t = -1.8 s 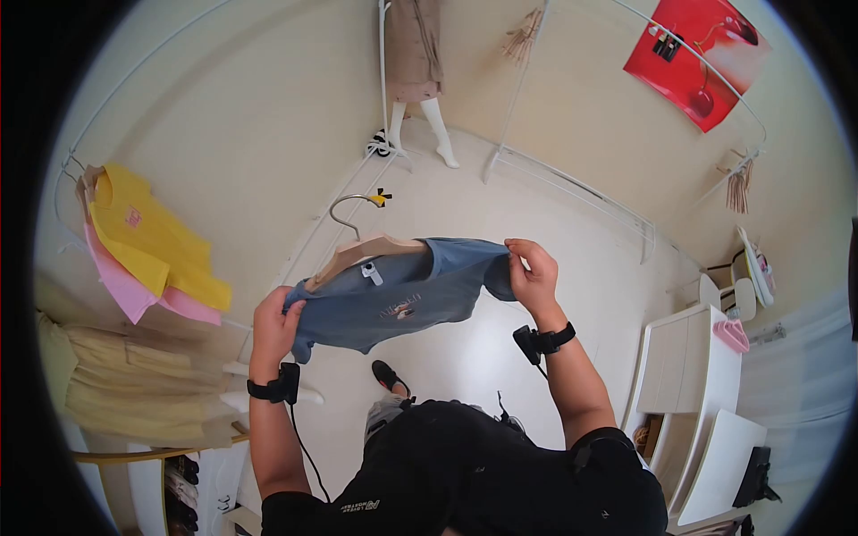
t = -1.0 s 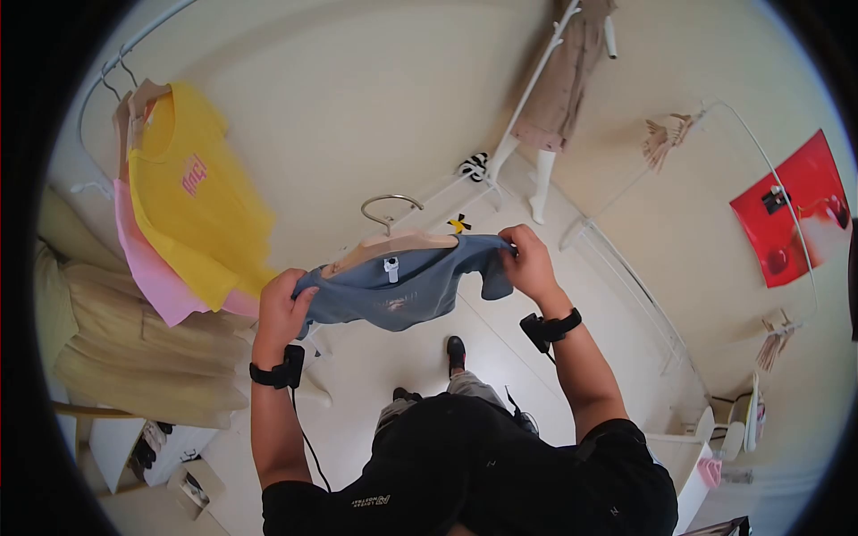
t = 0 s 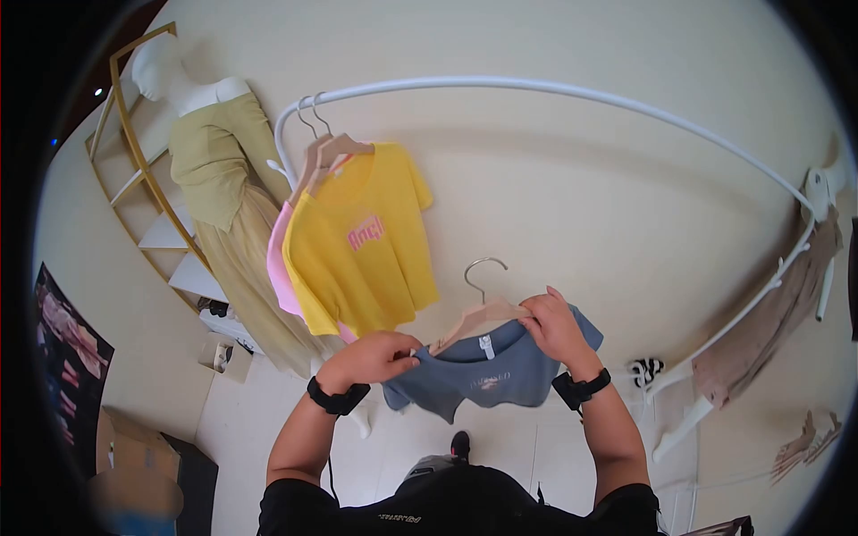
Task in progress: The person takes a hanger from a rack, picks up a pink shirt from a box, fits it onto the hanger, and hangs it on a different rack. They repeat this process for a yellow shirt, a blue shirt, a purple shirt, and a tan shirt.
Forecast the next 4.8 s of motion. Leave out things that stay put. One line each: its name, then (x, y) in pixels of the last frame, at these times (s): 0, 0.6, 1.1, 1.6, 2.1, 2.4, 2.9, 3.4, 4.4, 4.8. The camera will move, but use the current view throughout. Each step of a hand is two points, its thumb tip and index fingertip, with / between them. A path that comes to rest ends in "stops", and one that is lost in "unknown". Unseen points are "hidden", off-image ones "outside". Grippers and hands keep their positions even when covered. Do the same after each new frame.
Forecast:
blue T-shirt: (489, 378) (423, 296) (374, 265) (363, 263) (397, 224) stops
wooden hanger: (485, 314) (389, 167) (347, 146) stops
left hand: (417, 365)/(412, 352) (336, 249)/(329, 255) (329, 213)/(317, 223) (327, 305)/(308, 288) (427, 386)/(428, 374) (476, 380)/(480, 371) (620, 447)/(625, 438) unknown
right hand: (523, 319)/(524, 306) (524, 259)/(529, 233) (562, 339)/(565, 328) (545, 355)/(546, 346) (542, 377)/(545, 373) (587, 437)/(590, 435) outside unknown

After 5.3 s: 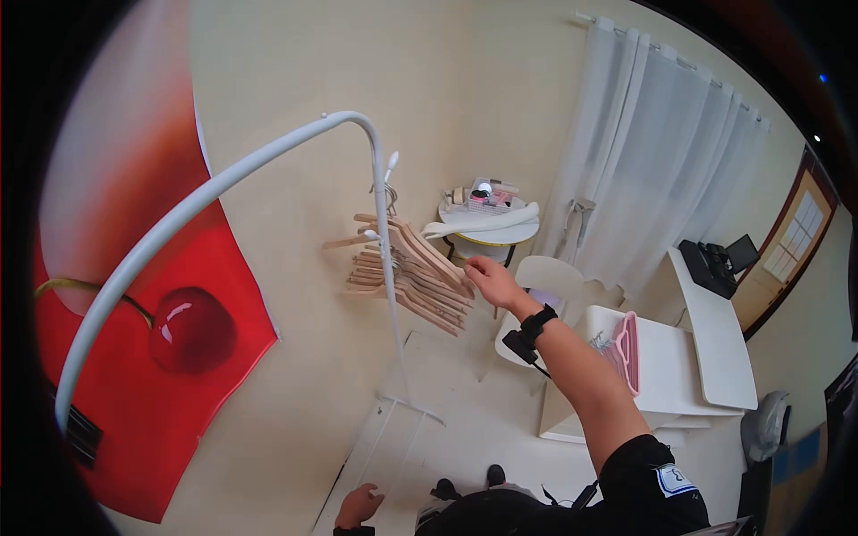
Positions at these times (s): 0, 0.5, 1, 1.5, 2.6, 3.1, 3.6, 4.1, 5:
wooden hanger: (409, 234) (404, 217) (541, 256) (627, 398) outside hidden hidden hidden hidden
left hand: (384, 499)/(374, 490) (384, 505)/(376, 496) (429, 455)/(428, 443) (604, 457)/(612, 446) (711, 529)/(705, 524) outside/(748, 533) unknown
right hand: (467, 270)/(468, 268) (444, 250)/(451, 264) (547, 316)/(541, 324) (607, 460)/(605, 455) outside unknown

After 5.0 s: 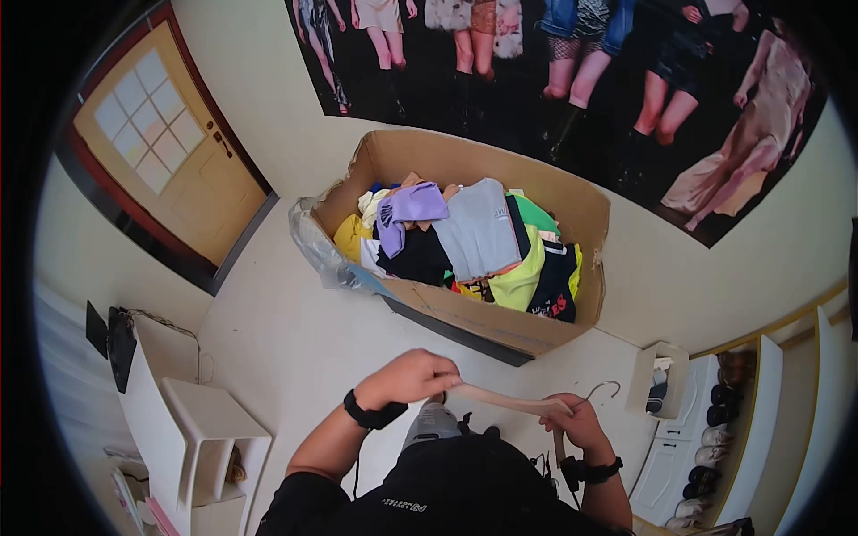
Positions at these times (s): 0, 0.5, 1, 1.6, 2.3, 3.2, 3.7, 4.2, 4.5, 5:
wooden hanger: (552, 409) (551, 336) (541, 316) (569, 301) (379, 442) outside (214, 510) (218, 496) (220, 489) (230, 504)
purple T-shirt: (409, 210) (419, 215) (419, 217) (339, 146) (259, 527) outside outside (256, 518) (253, 513) (271, 510)
left hand: (455, 378)/(451, 376) (420, 177)/(422, 173) (422, 169)/(422, 169) (268, 111)/(267, 103) unknown
right hand: (548, 417)/(541, 406) (553, 334)/(556, 332) (545, 314)/(551, 316) (575, 302)/(569, 300) (392, 441)/(355, 420) outside/(205, 533) (217, 515)/(213, 510) (223, 503)/(215, 498) (226, 496)/(218, 491) (231, 496)/(217, 485)

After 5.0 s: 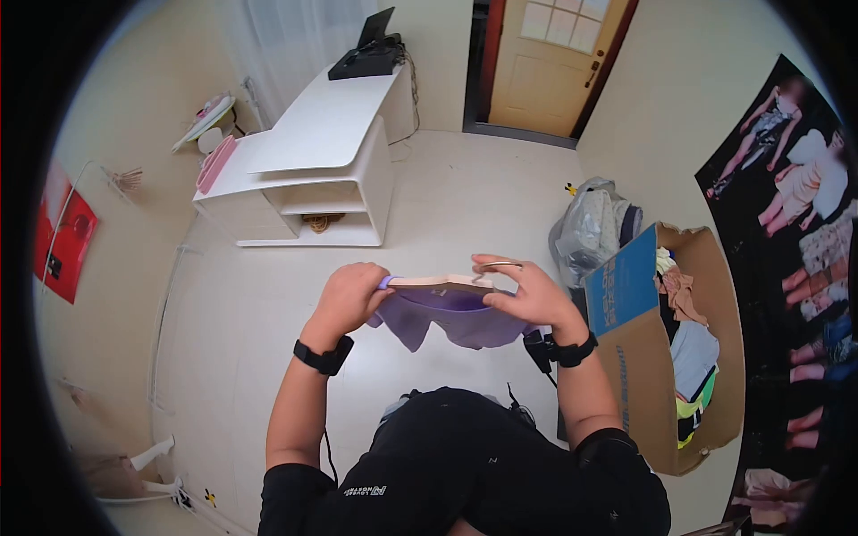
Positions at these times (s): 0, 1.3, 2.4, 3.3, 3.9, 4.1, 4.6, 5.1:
wooden hanger: (459, 283) (395, 273) (198, 374) (144, 454) outside outside hidden hidden
purple T-shirt: (442, 322) (403, 314) (277, 393) (180, 456) (173, 531) outside hidden hidden
left hand: (388, 291)/(384, 280) (337, 307)/(332, 299) (232, 425)/(231, 421) (175, 484)/(176, 488) outside outside unknown
right hand: (490, 287)/(482, 262) (493, 282)/(492, 264) (230, 357)/(218, 347) (153, 417)/(152, 421) (162, 521)/(164, 525) outside unknown

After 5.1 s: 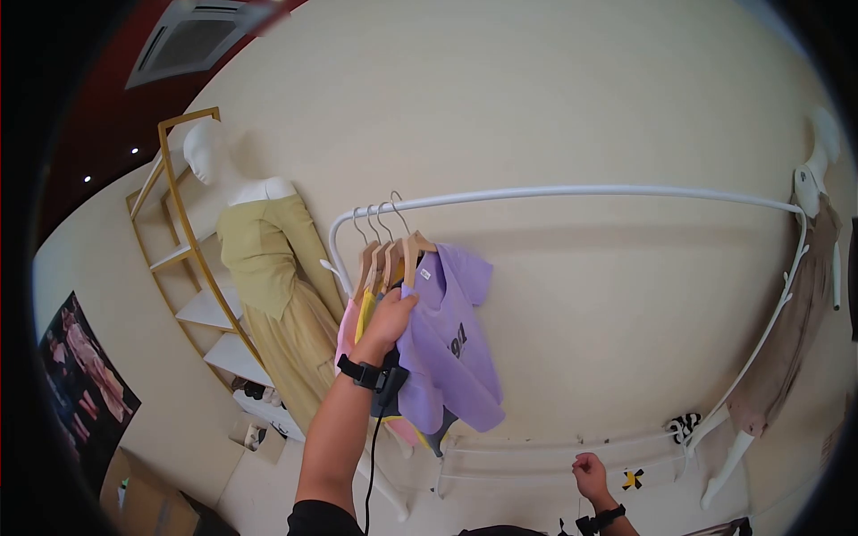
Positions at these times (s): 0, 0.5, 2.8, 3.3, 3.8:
purple T-shirt: (449, 342) (424, 349) hidden hidden (452, 381)
left hand: (416, 296)/(421, 297) (393, 367)/(377, 346) outside unknown
right hand: (573, 469)/(576, 459) (538, 475)/(537, 468) unknown

